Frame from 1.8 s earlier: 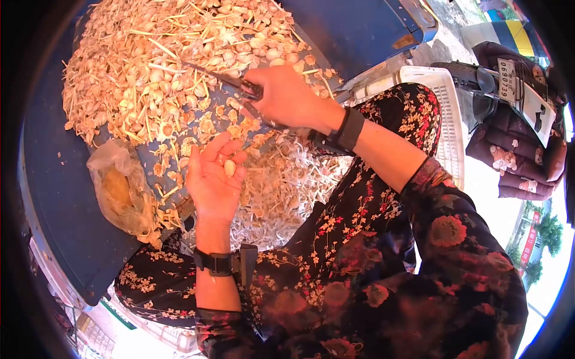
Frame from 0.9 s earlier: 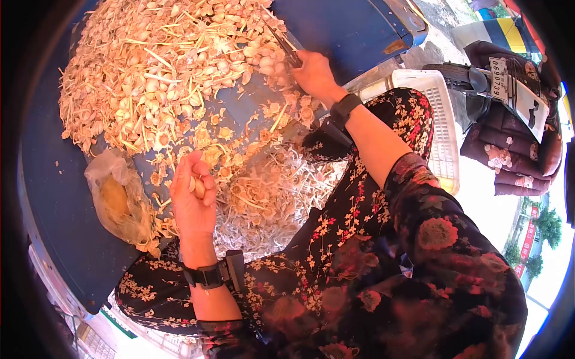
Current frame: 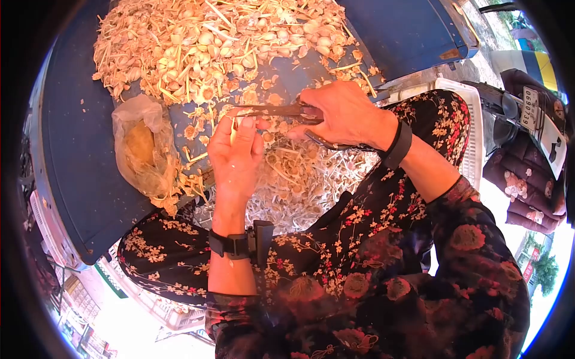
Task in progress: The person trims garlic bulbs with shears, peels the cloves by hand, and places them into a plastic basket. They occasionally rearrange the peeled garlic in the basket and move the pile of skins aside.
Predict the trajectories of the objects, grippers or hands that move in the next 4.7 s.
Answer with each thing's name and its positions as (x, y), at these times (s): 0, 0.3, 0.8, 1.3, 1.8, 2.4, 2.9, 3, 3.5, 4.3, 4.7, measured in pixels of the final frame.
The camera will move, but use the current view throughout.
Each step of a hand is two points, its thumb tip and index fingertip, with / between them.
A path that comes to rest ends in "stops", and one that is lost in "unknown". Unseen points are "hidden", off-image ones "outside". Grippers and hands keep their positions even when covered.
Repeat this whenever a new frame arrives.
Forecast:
large metal shears: (295, 110) (302, 107) (436, 138) (390, 55) (338, 42) (336, 95) (302, 112) (302, 114) (320, 82) (314, 87) (399, 102)
garlic clove: (243, 120) (258, 116) hidden hidden hidden hidden hidden hidden hidden hidden hidden
garlic clove: hidden hidden hidden hidden hidden (271, 110) (255, 118) (253, 119) (251, 111) hidden hidden
yellowish garlic clove: hidden hidden hidden hidden hidden hidden hidden hidden hidden (298, 96) (351, 123)
left hand: (248, 117)/(250, 108) (261, 113)/(269, 111) (375, 125)/(376, 112) (297, 92)/(314, 93) (302, 88)/(302, 86) (255, 104)/(277, 103) (238, 111)/(260, 118) (237, 114)/(257, 121) (233, 116)/(253, 104) (289, 99)/(302, 102) (319, 117)/(337, 143)
right hand: (293, 139)/(320, 112) (290, 133)/(314, 113) (436, 145)/(448, 121) (389, 72)/(403, 71) (338, 55)/(346, 53) (333, 120)/(351, 109) (302, 132)/(325, 107) (302, 129)/(325, 109) (302, 95)/(320, 96) (310, 104)/(325, 90) (367, 134)/(375, 125)

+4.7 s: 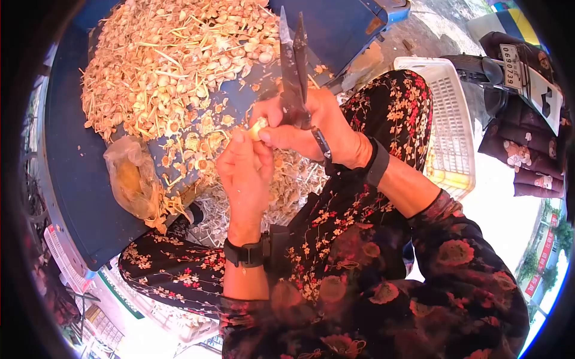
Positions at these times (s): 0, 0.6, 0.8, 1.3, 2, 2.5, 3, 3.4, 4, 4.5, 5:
large metal shears: (296, 94) (492, 105) (423, 143) (315, 135) (331, 109) (476, 120) (280, 31) (233, 80) (213, 123) (231, 130) (280, 37)
yellowish garlic clove: (258, 128) (429, 97) (361, 120) (262, 150) (294, 155) hidden hidden hidden hidden hidden hidden
garlic clove: hidden hidden hidden hidden hidden hidden hidden (228, 144) (209, 152) (193, 159) (196, 164)
garlic clove: hidden hidden hidden hidden hidden hidden hidden hidden (211, 140) (181, 139) (188, 146)
left hand: (234, 131)/(258, 149) (244, 129)/(262, 149) (313, 129)/(333, 142) (262, 156)/(261, 139) (303, 165)/(287, 133) (287, 136)/(294, 128) (199, 143)/(209, 140) (221, 120)/(237, 119) (206, 141)/(220, 134) (179, 143)/(187, 137) (189, 143)/(191, 131)
right hand: (267, 135)/(276, 125) (429, 106)/(446, 100) (367, 133)/(387, 126) (321, 159)/(344, 128) (307, 146)/(323, 140) (459, 117)/(462, 113) (287, 41)/(290, 37) (242, 95)/(241, 81) (211, 146)/(217, 121) (233, 148)/(252, 125) (275, 46)/(284, 45)

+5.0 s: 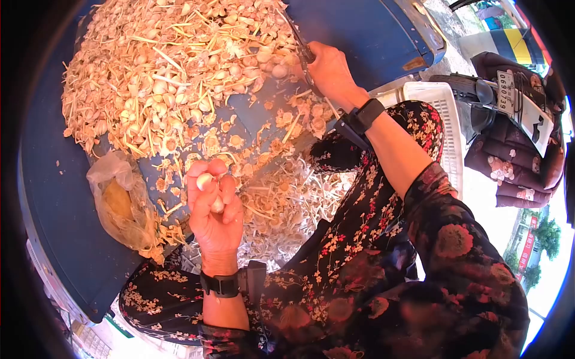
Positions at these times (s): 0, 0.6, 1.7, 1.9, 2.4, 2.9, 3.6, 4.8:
large metal shears: (305, 52) (279, 75) (249, 136) (251, 137) (248, 163) (235, 177) (306, 46) (237, 122)
garlic clove: (217, 205) (233, 190) (227, 192) (216, 187) (207, 191) hidden hidden hidden
garlic clove: (205, 181) (230, 178) hidden hidden hidden hidden hidden hidden
garlic clove: hidden (271, 92) (224, 169) (203, 166) (193, 170) (192, 175) (247, 183) hidden
left hand: (206, 179)/(207, 163) (217, 164)/(231, 165) (217, 169)/(225, 153) (196, 167)/(202, 151) (182, 172)/(187, 154) (183, 174)/(185, 153) (240, 165)/(246, 155) (232, 159)/(234, 143)
right hand: (298, 62)/(306, 61) (280, 87)/(287, 82) (236, 166)/(236, 152) (246, 165)/(264, 140) (245, 189)/(272, 161) (242, 201)/(283, 212) (298, 52)/(306, 54) (235, 148)/(236, 133)

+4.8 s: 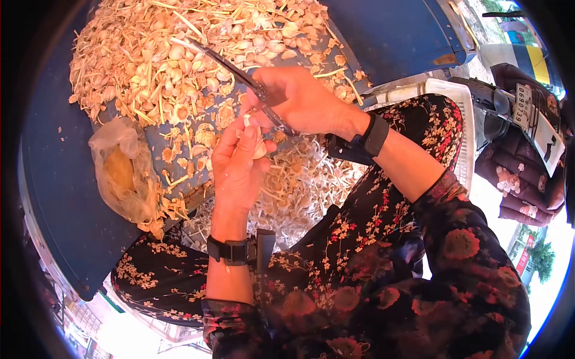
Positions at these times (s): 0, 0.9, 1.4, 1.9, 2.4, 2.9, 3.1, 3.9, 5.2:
large metal shears: (259, 92) (273, 106) (310, 29) (256, 89) (239, 109) (222, 132) (219, 135) (259, 124) (245, 125)
garlic clove: (252, 133) (219, 131) (250, 155) (244, 155) (242, 162) (228, 169) (228, 168) (209, 170) (123, 313)
garlic clove: hidden hidden hidden (231, 126) (224, 138) (216, 156) (219, 155) (209, 152) (112, 306)
left hand: (250, 130)/(252, 114) (216, 133)/(220, 122) (235, 130)/(245, 128) (223, 128)/(227, 115) (221, 140)/(220, 130) (203, 147)/(213, 142) (203, 146)/(213, 140) (200, 144)/(206, 134) (108, 313)/(104, 301)
right hand: (254, 118)/(256, 104) (264, 129)/(292, 132) (301, 45)/(314, 43) (241, 122)/(247, 108) (234, 135)/(245, 121) (224, 161)/(227, 141) (223, 165)/(236, 135) (263, 146)/(283, 115) (232, 149)/(256, 145)

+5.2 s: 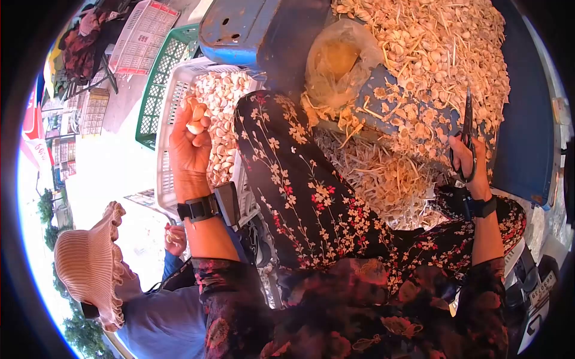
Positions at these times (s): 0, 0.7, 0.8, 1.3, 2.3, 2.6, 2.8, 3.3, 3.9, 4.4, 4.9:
large metal shears: (466, 135) (438, 158) (435, 161) (435, 155) (488, 302) (494, 294) (516, 219) (493, 114) (462, 130) (482, 138) (458, 136)
garlic clove: hidden hidden hidden hidden hidden hidden hidden hidden (449, 127) (441, 107) (434, 97)
left hand: (182, 107)/(193, 98) (195, 131)/(184, 130) (221, 123)/(216, 120) (238, 128)/(234, 130) (474, 260)/(475, 251) (471, 223)/(474, 210) (499, 343)/(519, 318) (449, 132)/(448, 133) (450, 123)/(450, 123) (437, 101)/(443, 98) (432, 96)/(436, 84)
right hand: (452, 137)/(455, 148) (420, 169)/(431, 178) (418, 169)/(429, 177) (420, 163)/(429, 171) (483, 292)/(491, 291) (490, 286)/(489, 294) (511, 220)/(515, 225) (487, 117)/(488, 121) (453, 135)/(463, 132) (474, 139)/(475, 144) (450, 152)/(469, 151)

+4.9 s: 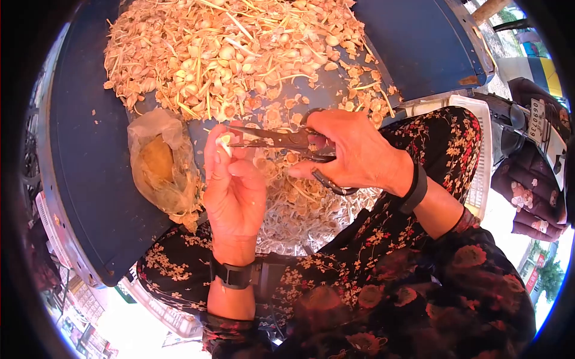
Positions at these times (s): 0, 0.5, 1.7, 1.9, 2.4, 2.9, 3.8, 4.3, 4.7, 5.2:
large metal shears: (295, 142) (289, 156) (329, 58) (315, 103) (312, 64) (304, 94) (332, 133) (348, 38) (300, 106) (314, 139)
garlic clove: (224, 144) (225, 155) (253, 165) (265, 158) hidden hidden (252, 166) hidden hidden hidden
garlic clove: hidden hidden hidden hidden hidden (261, 127) (275, 149) (272, 152) (269, 156) hidden
garlic clove: hidden hidden hidden hidden hidden hidden hidden hidden (282, 128) (255, 139)
left hand: (216, 153)/(217, 123) (218, 167)/(220, 137) (247, 142)/(259, 140) (258, 129)/(273, 130) (262, 132)/(269, 129) (261, 131)/(265, 125) (281, 157)/(282, 141) (271, 142)/(274, 141) (290, 133)/(289, 120) (259, 140)/(260, 126)
right hand: (296, 175)/(326, 139) (291, 182)/(313, 151) (328, 68)/(338, 68) (306, 108)/(319, 100) (304, 80)/(313, 76) (278, 124)/(288, 118) (338, 149)/(353, 129) (338, 49)/(349, 52) (289, 123)/(309, 112) (308, 161)/(337, 143)

